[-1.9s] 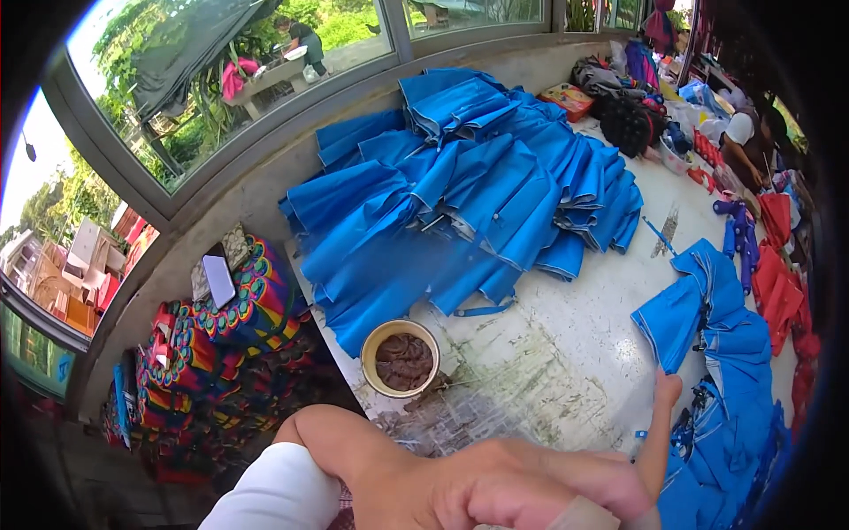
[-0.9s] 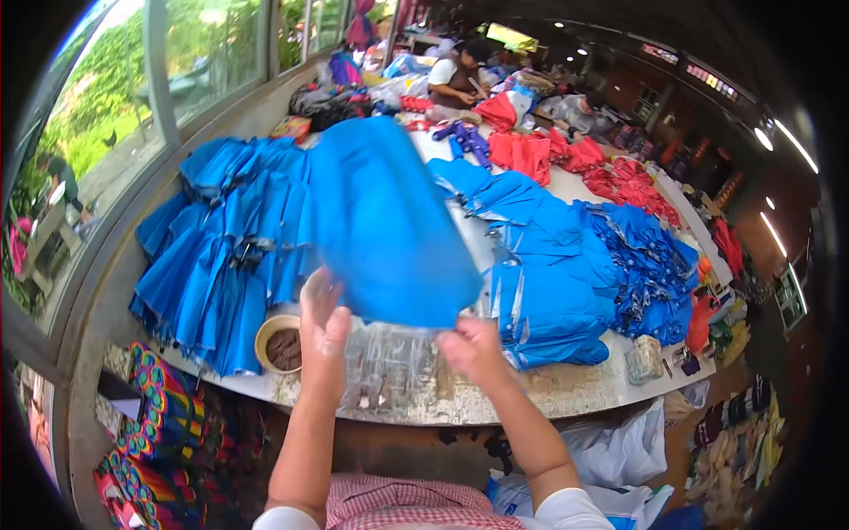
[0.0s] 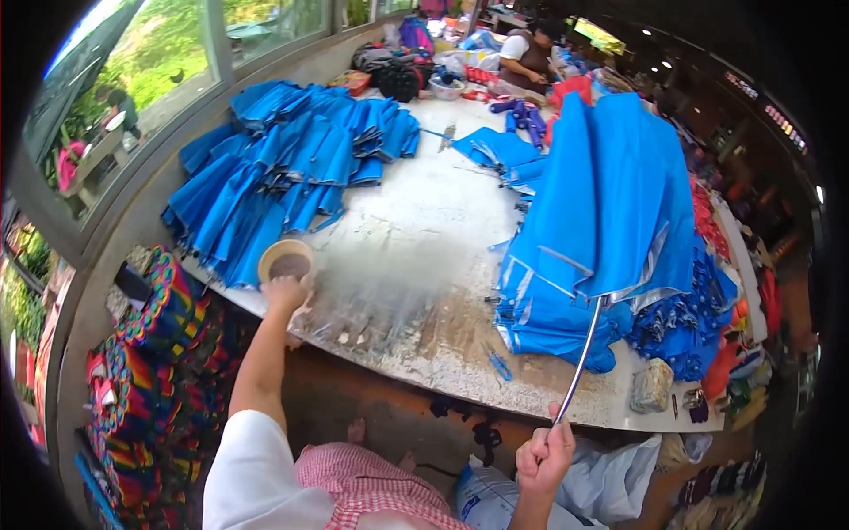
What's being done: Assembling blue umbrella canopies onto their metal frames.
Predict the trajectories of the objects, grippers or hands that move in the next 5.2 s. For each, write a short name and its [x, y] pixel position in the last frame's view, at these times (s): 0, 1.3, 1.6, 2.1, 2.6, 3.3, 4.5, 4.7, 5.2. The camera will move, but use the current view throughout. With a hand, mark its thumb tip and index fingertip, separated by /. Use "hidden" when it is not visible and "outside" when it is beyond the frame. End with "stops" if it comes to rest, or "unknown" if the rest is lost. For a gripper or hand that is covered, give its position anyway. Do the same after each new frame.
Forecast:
blue folding umbrella: [613, 199] outside outside [379, 145] [383, 241] [393, 359] [387, 352] stops
blue-handled thread snips: [500, 364] [500, 364] [500, 364] [500, 364] [500, 364] hidden [398, 416] [386, 406] [404, 412]
left hand: [297, 277]/[284, 277] [359, 18]/[370, 26] [389, 49]/[405, 62] [362, 219]/[415, 225] [376, 291]/[401, 307] [369, 429]/[380, 430] [382, 401]/[386, 398] [385, 401]/[388, 400] [382, 416]/[384, 414]
right hand: [559, 423]/[549, 397] [449, 408]/[434, 374] [459, 406]/[447, 369] [407, 427]/[392, 401] [416, 458]/[398, 438] [513, 396]/[512, 381] [399, 419]/[406, 406] [393, 409]/[400, 399] [411, 413]/[415, 405]

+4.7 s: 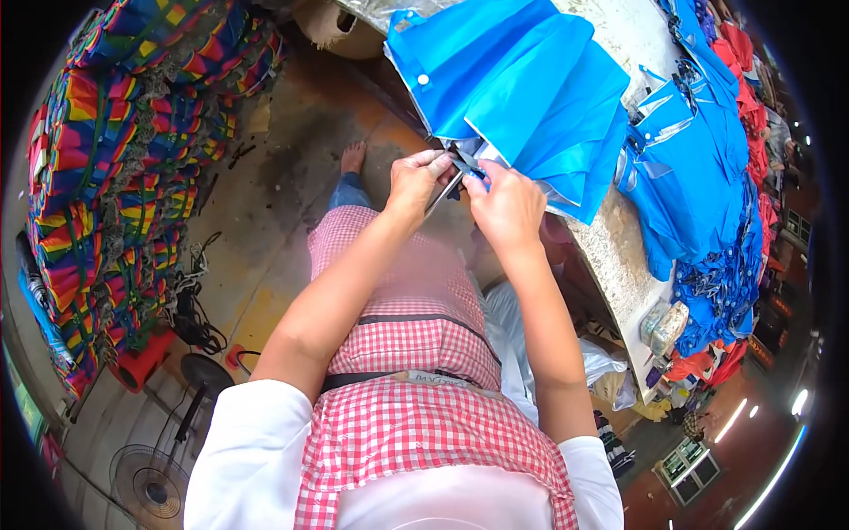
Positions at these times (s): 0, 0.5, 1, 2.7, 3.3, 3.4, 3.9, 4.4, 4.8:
blue folding umbrella: [511, 93] [509, 90] [514, 90] [547, 83] [713, 110] [682, 118] [535, 352] hidden hidden
blue-handled thread snips: [470, 167] [496, 190] [458, 162] [624, 229] stops
left hand: [450, 159]/[454, 160] [432, 177]/[433, 176] [445, 157]/[448, 156] [412, 86]/[384, 55] [674, 66]/[671, 34] [629, 128]/[628, 97] [463, 310]/[468, 290] unknown
right hand: [472, 176]/[486, 166] [500, 195]/[508, 187] [462, 173]/[475, 162] [458, 184]/[444, 179] [596, 223]/[615, 216] [617, 265]/[634, 261] [590, 353]/[603, 337] outside outside

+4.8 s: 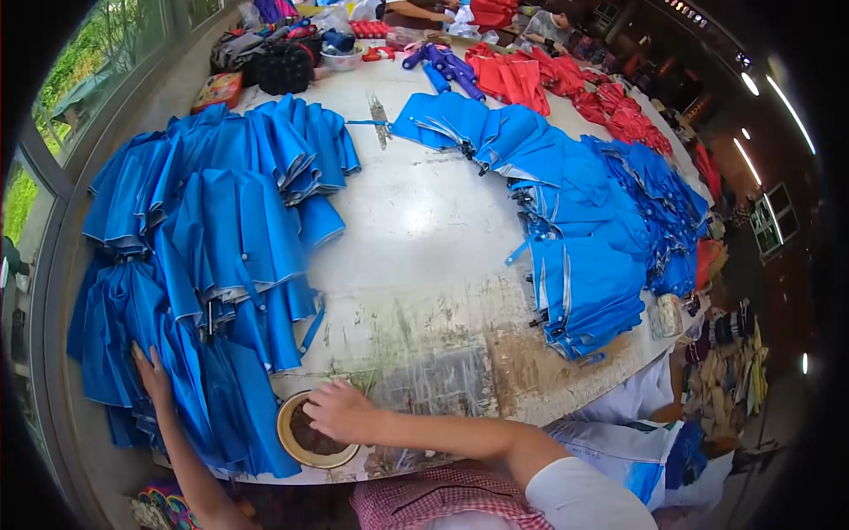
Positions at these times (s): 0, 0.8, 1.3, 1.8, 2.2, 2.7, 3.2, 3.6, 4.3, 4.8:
blue folding umbrella: [137, 338] [108, 354] [108, 354] [108, 354] [108, 354] hidden hidden hidden hidden hidden
blue folding umbrella: [520, 143] [546, 123] [448, 273] outside outside hidden [633, 389] [511, 403] [495, 406] [480, 400]
left hand: [151, 351]/[135, 343] [377, 384]/[359, 367] [359, 281]/[326, 276] [493, 478]/[493, 426] [531, 463]/[521, 434] unknown
right hand: [315, 422]/[316, 414] [494, 153]/[499, 169] [519, 437]/[510, 443] [532, 486]/[524, 471] [577, 490]/[576, 475] [637, 502]/[644, 492] [562, 512]/[550, 508] [584, 395]/[584, 385] [581, 357]/[581, 344] [591, 363]/[596, 348]

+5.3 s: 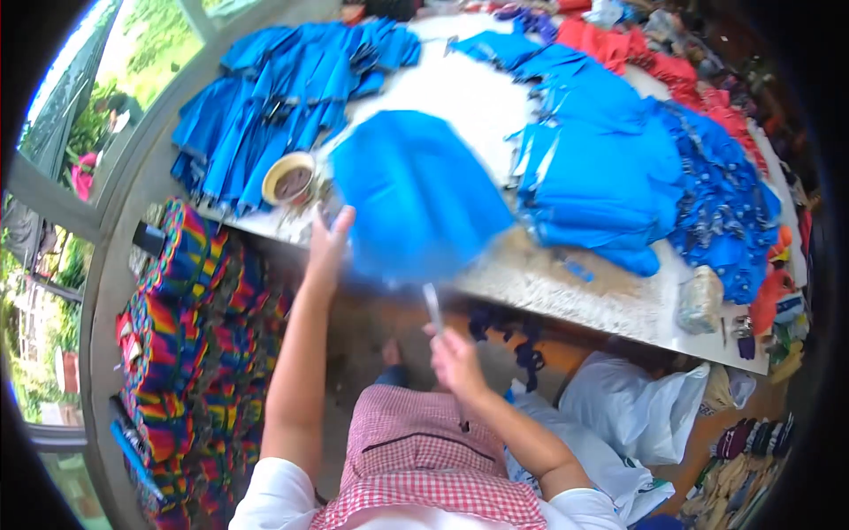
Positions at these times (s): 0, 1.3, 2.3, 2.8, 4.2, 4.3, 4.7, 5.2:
blue folding umbrella: [414, 196] [380, 159] [320, 37] [320, 37] hidden hidden hidden hidden
blue folding umbrella: hidden outside [443, 42] outside [374, 2] [418, 82] [416, 233] [413, 234]
left hand: [354, 209]/[328, 192] [389, 175]/[392, 157] [385, 56]/[393, 73] [374, 55]/[353, 44] [389, 95]/[421, 110] [403, 200]/[427, 203] [415, 357]/[415, 352] [361, 299]/[345, 288]
right hand: [440, 334]/[430, 326] [438, 111]/[438, 93] [469, 66]/[475, 64] [463, 143]/[444, 127] [416, 344]/[416, 300] [400, 365]/[400, 338] [402, 386]/[401, 383] [581, 273]/[591, 260]

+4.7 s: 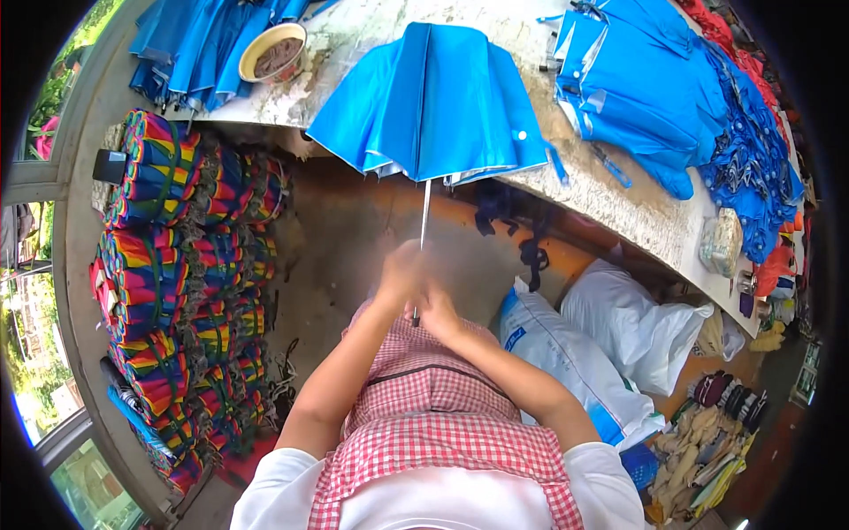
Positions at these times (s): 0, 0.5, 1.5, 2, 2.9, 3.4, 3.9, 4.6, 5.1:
blue folding umbrella: [427, 109] [425, 109] [425, 109] [425, 109] [425, 109] [439, 96] outside [595, 334] outside
blue-handled thread snips: [613, 168] [609, 166] [355, 178] [460, 170] [604, 176] [611, 194] stops
left hand: [426, 255]/[425, 248] [362, 187]/[340, 176] [337, 189]/[344, 196] [425, 234]/[443, 233] [379, 258]/[371, 253] [342, 208]/[329, 192] outside [545, 309]/[558, 275] outside
right hand: [412, 291]/[411, 287] [613, 177]/[623, 165] [367, 186]/[361, 170] [556, 160]/[557, 145] [608, 190]/[621, 179] [450, 262]/[449, 242] [556, 239]/[566, 227] [653, 307]/[671, 304] [570, 94]/[574, 81]

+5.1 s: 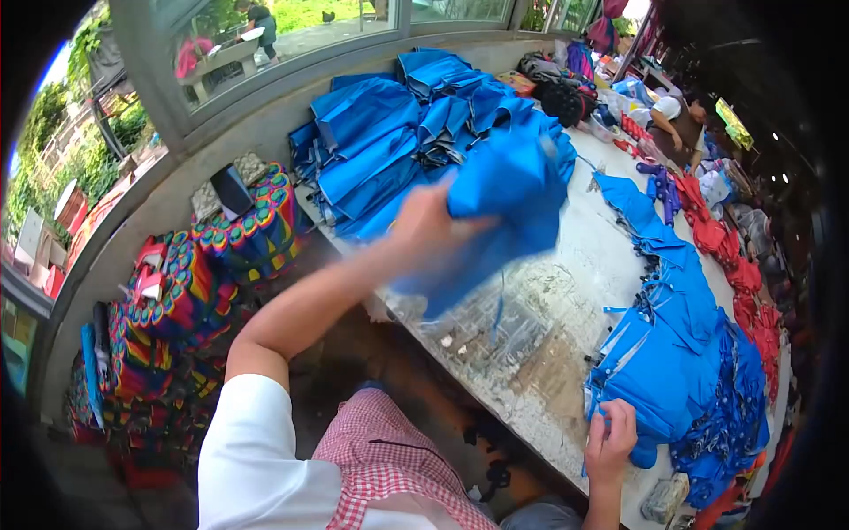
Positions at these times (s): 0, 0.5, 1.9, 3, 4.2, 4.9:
blue folding umbrella: [494, 212] [378, 126] [385, 97] hidden hidden hidden
blue folding umbrella: hidden [658, 207] [573, 108] [635, 36] [522, 365] [514, 368]
blue-handled thread snips: [590, 455] [590, 455] [590, 455] [590, 455] [593, 445] [508, 432]
left hand: [487, 219]/[467, 188] [368, 149]/[367, 132] [565, 209]/[560, 198] [636, 102]/[663, 138] [462, 456]/[461, 451] [489, 421]/[494, 422]
right hand: [593, 415]/[600, 407] [576, 338]/[579, 332] [551, 304]/[547, 284] [540, 513]/[530, 482] [593, 448]/[606, 441] [514, 436]/[522, 433]

